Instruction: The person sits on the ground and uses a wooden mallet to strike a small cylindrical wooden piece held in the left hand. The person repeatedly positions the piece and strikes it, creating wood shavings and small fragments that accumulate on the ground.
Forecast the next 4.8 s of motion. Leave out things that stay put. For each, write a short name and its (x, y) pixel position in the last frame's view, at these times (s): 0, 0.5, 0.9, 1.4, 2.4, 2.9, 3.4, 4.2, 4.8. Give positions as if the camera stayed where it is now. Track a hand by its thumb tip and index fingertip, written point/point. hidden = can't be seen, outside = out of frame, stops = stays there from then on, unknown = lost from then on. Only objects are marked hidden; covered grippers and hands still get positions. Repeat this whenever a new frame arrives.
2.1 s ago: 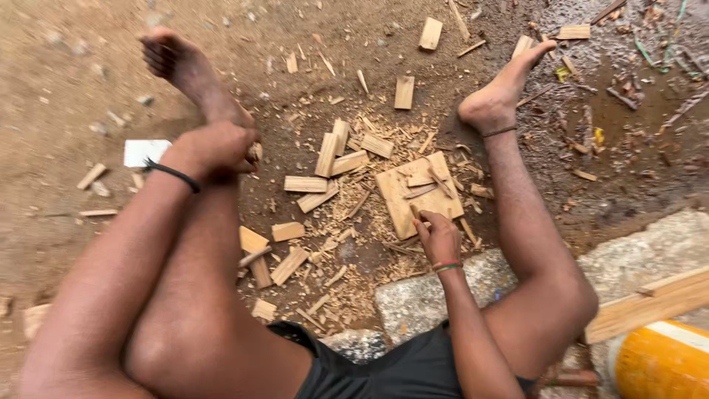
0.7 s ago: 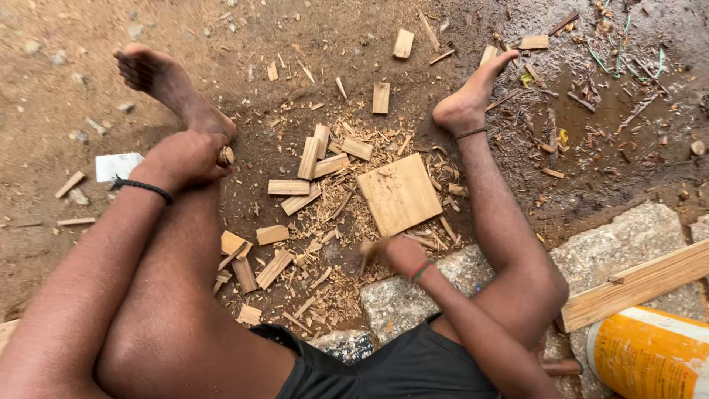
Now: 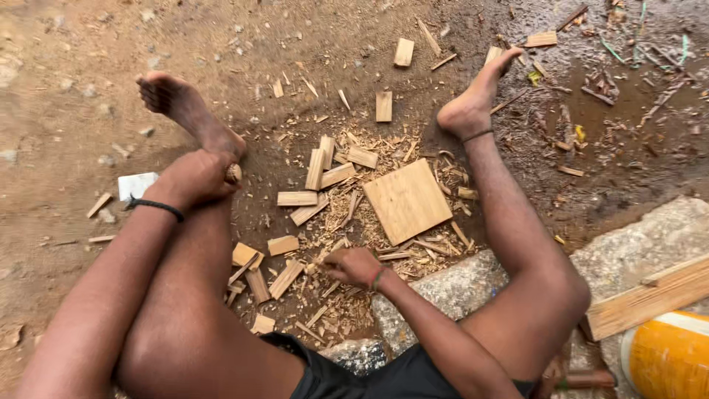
chisel with round wooden handle: (233, 174) (241, 204) (318, 247) (334, 260) (310, 220) (291, 204) (274, 186) (456, 143) (421, 168)
wooden mallet: (557, 364) (557, 364) (557, 364) (557, 364) (557, 364) (557, 364) (557, 364) (553, 351) (551, 344)
narrow wood strip: (330, 254) (445, 221) (431, 226) (418, 215) (403, 200) (398, 201) (394, 202) hidden hidden
left hand: (235, 183)/(221, 170) (245, 223)/(238, 200) (314, 274)/(305, 249) (331, 284)/(320, 258) (309, 240)/(302, 216) (298, 225)/(294, 202) (288, 205)/(268, 193) (481, 170)/(467, 147) (447, 178)/(436, 172)
right hand: (328, 265)/(328, 263) (442, 233)/(438, 216) (428, 237)/(436, 221) (411, 223)/(408, 220) (405, 205)/(400, 195) (403, 206)/(396, 196) (399, 209)/(396, 198) (567, 282)/(566, 279) (527, 358)/(558, 353)

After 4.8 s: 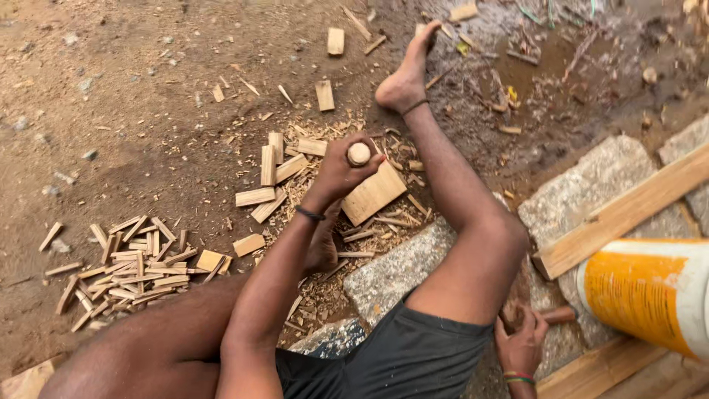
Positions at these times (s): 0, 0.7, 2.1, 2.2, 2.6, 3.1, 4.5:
chisel with round wooden handle: (358, 154) (370, 167) (374, 161) (372, 162) (364, 164) hidden (295, 145)
wooden mallet: (516, 301) (516, 303) (578, 127) (412, 162) (431, 142) (395, 177) (518, 219)
left hand: (384, 159)/(374, 156) (390, 181)/(386, 169) (392, 175)/(382, 165) (390, 176)/(386, 158) (381, 178)/(372, 168) (369, 179)/(368, 166) (321, 139)/(312, 140)
right hand: (498, 320)/(524, 309) (489, 339)/(534, 313) (495, 208)/(551, 174) (456, 218)/(494, 166) (439, 222)/(499, 164) (426, 233)/(457, 175) (482, 267)/(494, 257)

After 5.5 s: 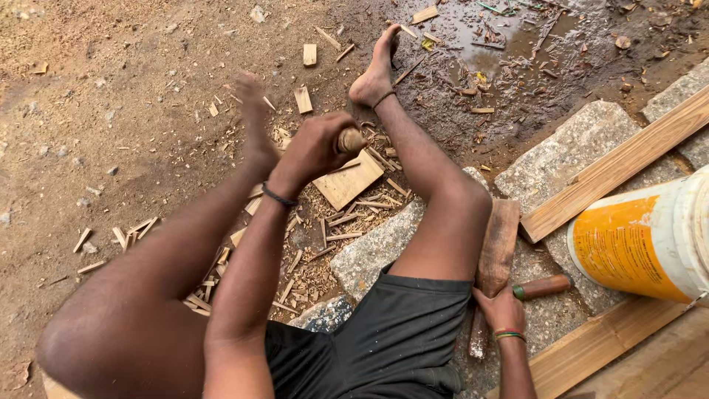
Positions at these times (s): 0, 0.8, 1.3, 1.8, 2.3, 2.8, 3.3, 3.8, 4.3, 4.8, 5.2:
chisel with round wooden handle: (350, 140) (172, 172) (209, 193) (199, 195) (204, 193) (197, 186) (204, 204) (267, 218) (242, 218) (215, 198) (281, 170)
wooden mallet: (497, 248) (508, 255) (508, 255) (508, 255) (508, 255) (508, 255) (508, 255) (508, 255) (508, 255) (508, 255) (513, 271)
small rectangular wood block: (264, 156) (264, 156) (264, 156) (264, 156) (252, 162) (271, 154) (325, 167) (350, 187) (348, 192) (347, 189) hidden
narrow wood strip: (345, 167) (337, 186) (242, 258) hidden hidden hidden hidden hidden hidden hidden hidden
left hand: (366, 146)/(355, 137) (161, 180)/(153, 173) (209, 208)/(205, 192) (199, 206)/(193, 192) (203, 202)/(196, 189) (200, 196)/(193, 185) (199, 216)/(200, 208) (265, 226)/(260, 219) (246, 231)/(235, 216) (226, 206)/(212, 199) (292, 177)/(283, 165)
right hand: (475, 291)/(501, 295) (355, 199)/(354, 181) (253, 271)/(256, 261) (297, 166)/(305, 159) (260, 189)/(267, 160) (292, 170)/(291, 154) (330, 179)/(324, 168) (351, 188)/(350, 182) (354, 192)/(346, 190) (356, 192)/(355, 177) (499, 218)/(503, 216)

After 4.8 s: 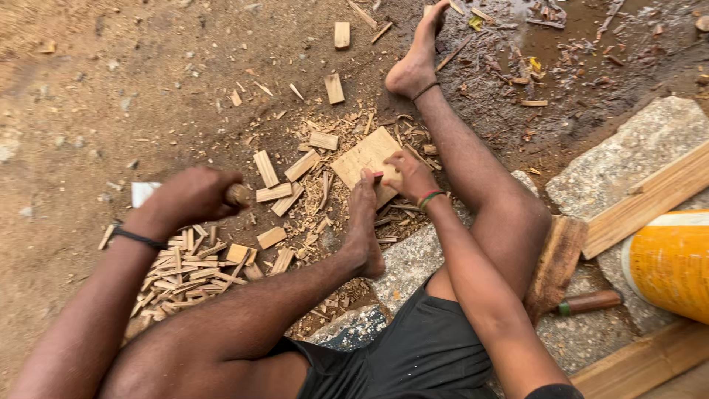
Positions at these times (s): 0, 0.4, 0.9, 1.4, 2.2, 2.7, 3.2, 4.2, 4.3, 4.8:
chisel with round wooden handle: (238, 195) (308, 170) (394, 144) (395, 155) (404, 156) (422, 174) (387, 140) (405, 166) (404, 166) (398, 162)
wooden mallet: (556, 264) (557, 271) (557, 278) (565, 276) (568, 279) (578, 273) (649, 276) (649, 135) (461, 157) (460, 117)
left hand: (250, 204)/(235, 195) (321, 178)/(310, 162) (422, 148)/(408, 141) (419, 158)/(405, 152) (429, 165)/(418, 159) (438, 186)/(433, 171) (407, 154)/(402, 148) (423, 179)/(413, 171) stops
right hand: (387, 179)/(385, 162) (552, 218)/(557, 214) (516, 321)/(537, 326) (523, 314)/(558, 317) (526, 316)/(553, 311) (540, 314)/(536, 301) (570, 313)/(589, 306) (531, 211)/(599, 185) (503, 211)/(533, 164) (474, 199)/(535, 142)

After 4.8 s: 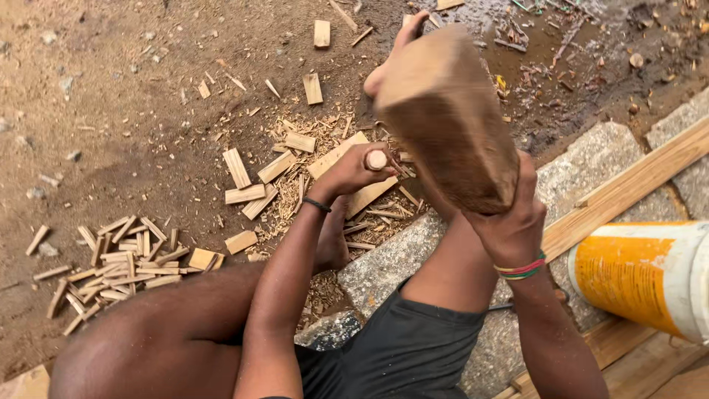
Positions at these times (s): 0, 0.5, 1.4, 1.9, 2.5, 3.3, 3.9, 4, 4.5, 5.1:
wooden mallet: (449, 122) (421, 148) (495, 200) (462, 194) (467, 194) (487, 188) (397, 190) (399, 163) (390, 180) (516, 153)
left hand: (396, 178)/(393, 166) (395, 182)/(394, 151) (399, 173)/(389, 166) (396, 180)/(388, 170) (396, 181)/(393, 172) (394, 178)/(387, 170) (386, 171)/(392, 164) (389, 182)/(388, 158) (378, 182)/(376, 162) (386, 171)/(375, 165)
right hand: (456, 200)/(516, 150) (452, 202)/(491, 149) (484, 254)/(527, 218) (471, 250)/(508, 213) (472, 247)/(514, 210) (470, 242)/(525, 210) (457, 198)/(467, 164) (449, 205)/(475, 160) (448, 218)/(453, 164) (496, 222)/(555, 187)

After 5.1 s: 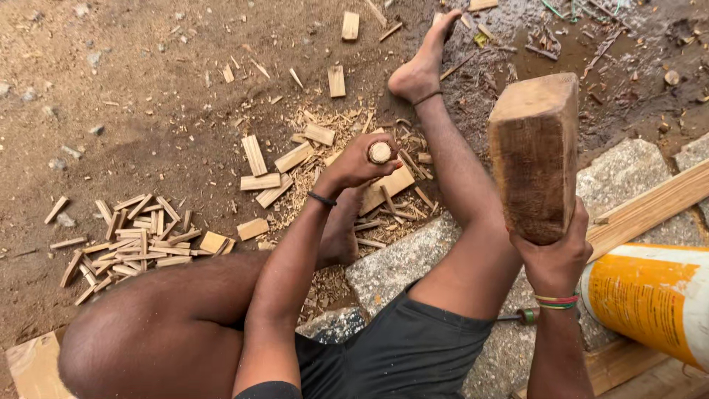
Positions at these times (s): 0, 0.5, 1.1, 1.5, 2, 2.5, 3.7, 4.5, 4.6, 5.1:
chisel with round wooden handle: (379, 153) (382, 159) (380, 160) (373, 159) (364, 158) (356, 157) (350, 114) (160, 101) (183, 116) (207, 151)
wooden mallet: (535, 158) (500, 174) (535, 150) (412, 158) (403, 169) (522, 223) (506, 273) hidden hidden hidden
bunch of split wooden pegs: hidden hidden hidden hidden hidden hidden (389, 175) (371, 172) (371, 178) (383, 187)
left hand: (401, 167)/(391, 160) (402, 172)/(393, 164) (401, 177)/(395, 166) (394, 177)/(392, 165) (382, 171)/(383, 160) (381, 170)/(369, 166) (378, 125)/(359, 113) (160, 105)/(151, 96) (181, 119)/(172, 109) (205, 166)/(204, 146)
right hand: (509, 226)/(572, 195) (495, 231)/(551, 198) (507, 218)/(582, 189) (459, 205)/(490, 155) (456, 211)/(477, 164) (492, 279)/(540, 255) (513, 300)/(534, 294) (370, 199)/(373, 168) (368, 198)/(372, 174) (375, 195)/(385, 177)

